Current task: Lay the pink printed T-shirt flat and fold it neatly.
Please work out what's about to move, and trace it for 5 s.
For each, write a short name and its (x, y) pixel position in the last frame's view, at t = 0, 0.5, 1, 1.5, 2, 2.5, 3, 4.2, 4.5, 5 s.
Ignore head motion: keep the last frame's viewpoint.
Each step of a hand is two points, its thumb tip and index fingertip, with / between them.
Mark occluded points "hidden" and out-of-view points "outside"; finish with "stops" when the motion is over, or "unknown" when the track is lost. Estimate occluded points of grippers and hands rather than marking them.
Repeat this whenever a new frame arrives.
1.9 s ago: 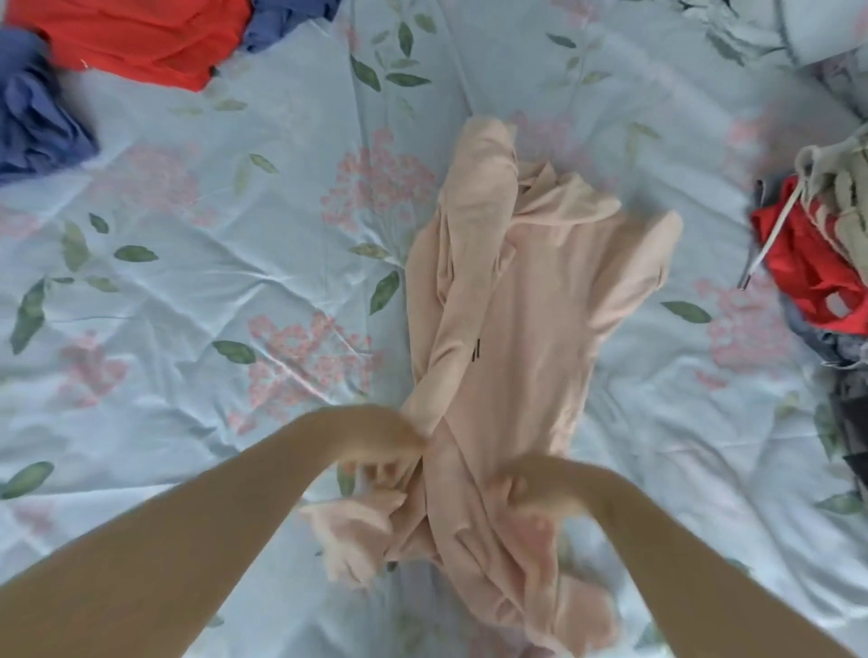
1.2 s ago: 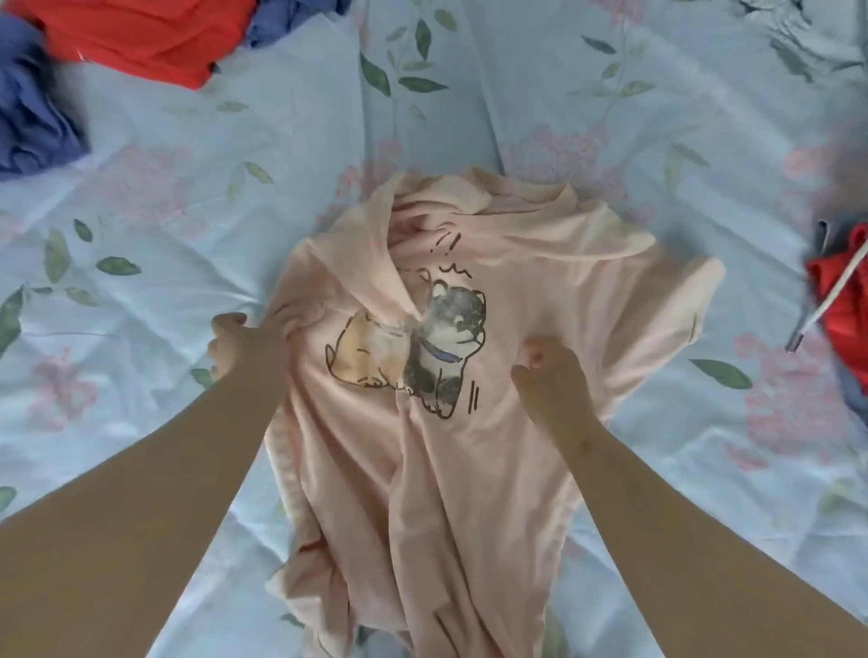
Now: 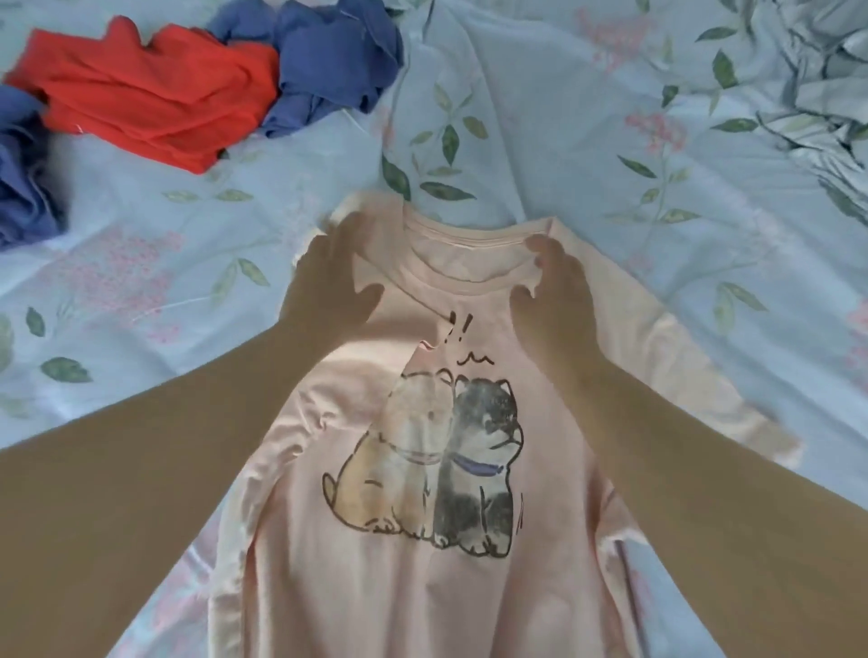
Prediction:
pink printed T-shirt: (434, 522) (449, 519) (445, 526) (391, 535) (451, 577) (427, 537) (430, 570) (419, 621) (412, 645) (423, 577)
left hand: (382, 281)/(359, 213) (183, 290)/(188, 278) (140, 380)/(103, 361) (501, 472)/(489, 411) (489, 496)/(482, 436) outside/(401, 637) outside outside outside outside
right hand: (526, 287)/(524, 238) (456, 361)/(446, 351) (445, 355)/(445, 348) (767, 531)/(786, 523) (843, 431)/(847, 441) outside outside outside outside outside

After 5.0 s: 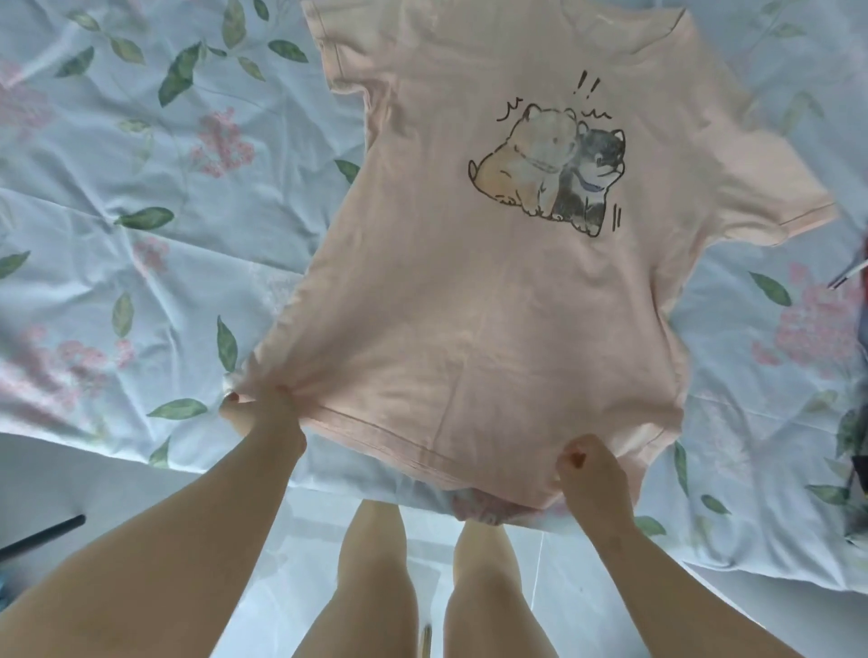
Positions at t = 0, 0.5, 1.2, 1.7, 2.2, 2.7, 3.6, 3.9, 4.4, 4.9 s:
pink printed T-shirt: (515, 258) (515, 259) (518, 260) (518, 260) (511, 230) (515, 212) (496, 280) (530, 248) (544, 279) (584, 284)
left hand: (281, 377)/(258, 385) (384, 428)/(379, 426) (459, 388)/(458, 331) (435, 289)/(442, 245) (347, 47)/(328, 83) (418, 9)/outside (570, 208)/(556, 140) (545, 144)/(536, 120) (675, 138)/(693, 135) (690, 162)/(686, 134)
right hand: (567, 459)/(561, 452) (615, 520)/(618, 522) (593, 398)/(619, 361) (525, 276)/(532, 244) (503, 168)/(504, 137) (499, 171)/(502, 139) (762, 203)/(763, 216) (661, 151)/(669, 140) (699, 249)/(698, 249) (674, 249)/(672, 232)

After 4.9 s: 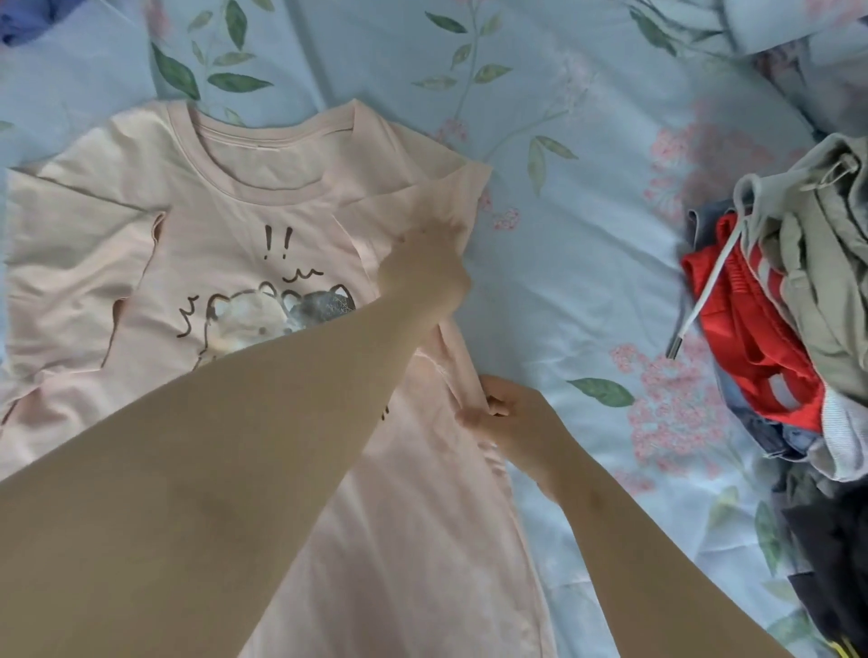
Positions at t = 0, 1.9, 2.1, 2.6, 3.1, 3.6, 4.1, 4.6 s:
pink printed T-shirt: (373, 495) (91, 551) (118, 553) (90, 585) (123, 573) (127, 578) (122, 585) outside
left hand: (449, 267)/(433, 232) outside/(7, 628) outside outside outside outside outside outside
right hand: (458, 412)/(444, 394) outside outside outside outside outside outside outside

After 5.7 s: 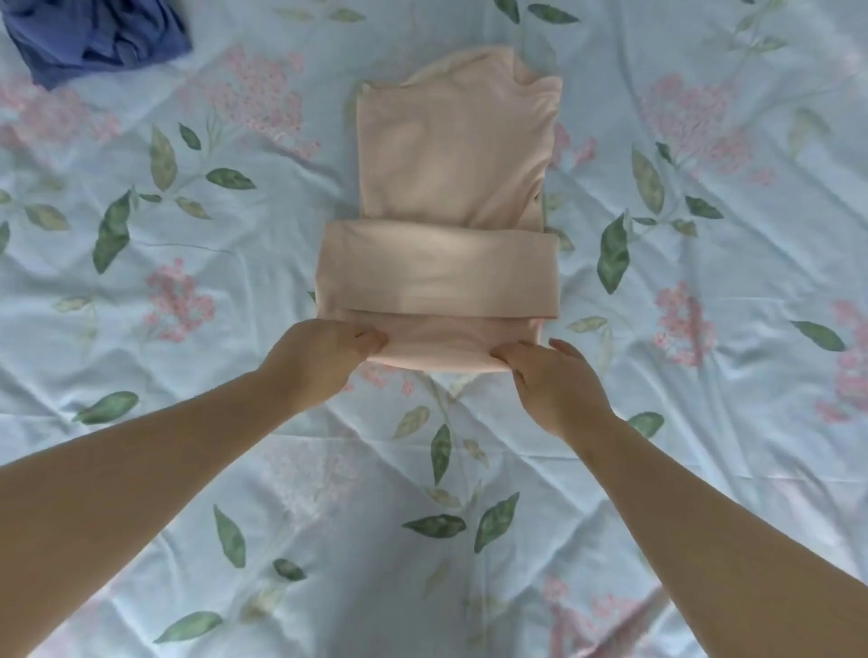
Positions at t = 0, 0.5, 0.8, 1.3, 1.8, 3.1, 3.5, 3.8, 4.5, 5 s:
pink printed T-shirt: (448, 237) (446, 366) (446, 366) (443, 364) (454, 326) (480, 265) (436, 460) (439, 449) (436, 433) (606, 467)
left hand: (339, 355)/(383, 336) (351, 395)/(319, 373) (345, 384)/(337, 384) (349, 332)/(354, 344) (367, 237)/(339, 221) (258, 201)/(272, 191) (327, 471)/(303, 445) (348, 427)/(317, 409) (366, 420)/(349, 422) (580, 458)/(537, 429)
right hand: (520, 355)/(488, 341) (537, 437)/(569, 439) (538, 430)/(552, 436) (564, 355)/(566, 328) (548, 245)/(603, 215) (682, 270)/(663, 248) (563, 510)/(564, 504) (531, 451)/(568, 430) (507, 436)/(519, 441) outside/(858, 566)

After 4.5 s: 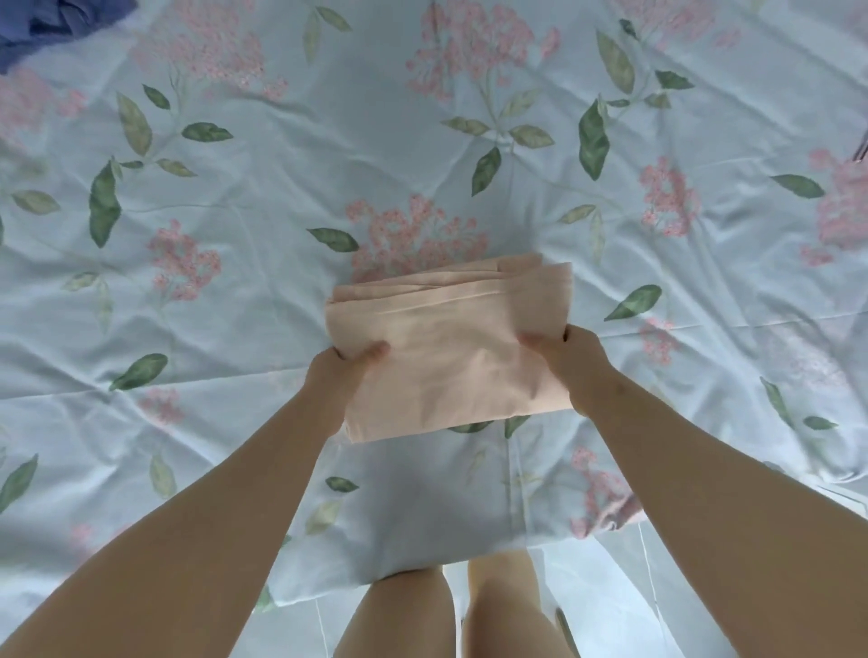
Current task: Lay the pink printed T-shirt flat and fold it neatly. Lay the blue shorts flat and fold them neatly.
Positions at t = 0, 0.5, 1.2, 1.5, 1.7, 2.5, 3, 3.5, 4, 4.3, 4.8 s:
pink printed T-shirt: (452, 350) (613, 328) outside outside outside outside hidden hidden hidden hidden hidden
blue shorts: (47, 20) (47, 20) (47, 20) (47, 20) (47, 20) (47, 20) (47, 20) (47, 20) (47, 20) outside (167, 122)
crumpled dark blue garment: outside outside outside outside outside outside outside outside outside outside (424, 18)
left hand: (385, 339)/(369, 348) (586, 268)/(545, 271) outside outside outside (519, 62)/outside outside outside (199, 34)/(146, 4) (165, 32)/(128, 10) (275, 208)/(260, 175)
right hand: (518, 329)/(530, 333) (854, 321)/(840, 327) outside outside outside (835, 63)/outside outside outside outside outside (362, 135)/(369, 137)

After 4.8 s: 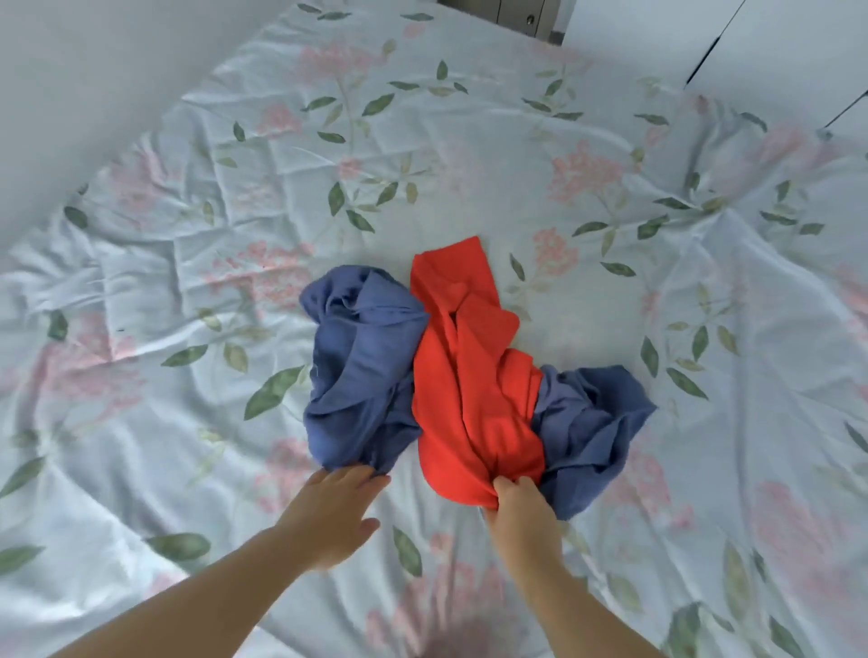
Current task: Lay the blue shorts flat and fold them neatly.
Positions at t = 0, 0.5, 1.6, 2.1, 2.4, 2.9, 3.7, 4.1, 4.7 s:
blue shorts: (361, 369) outside hidden hidden hidden hidden hidden hidden hidden
crumpled dark blue garment: (590, 431) outside stops
left hand: (382, 510)/(392, 462) outside unknown
right hand: (488, 490)/(492, 486) outside unknown

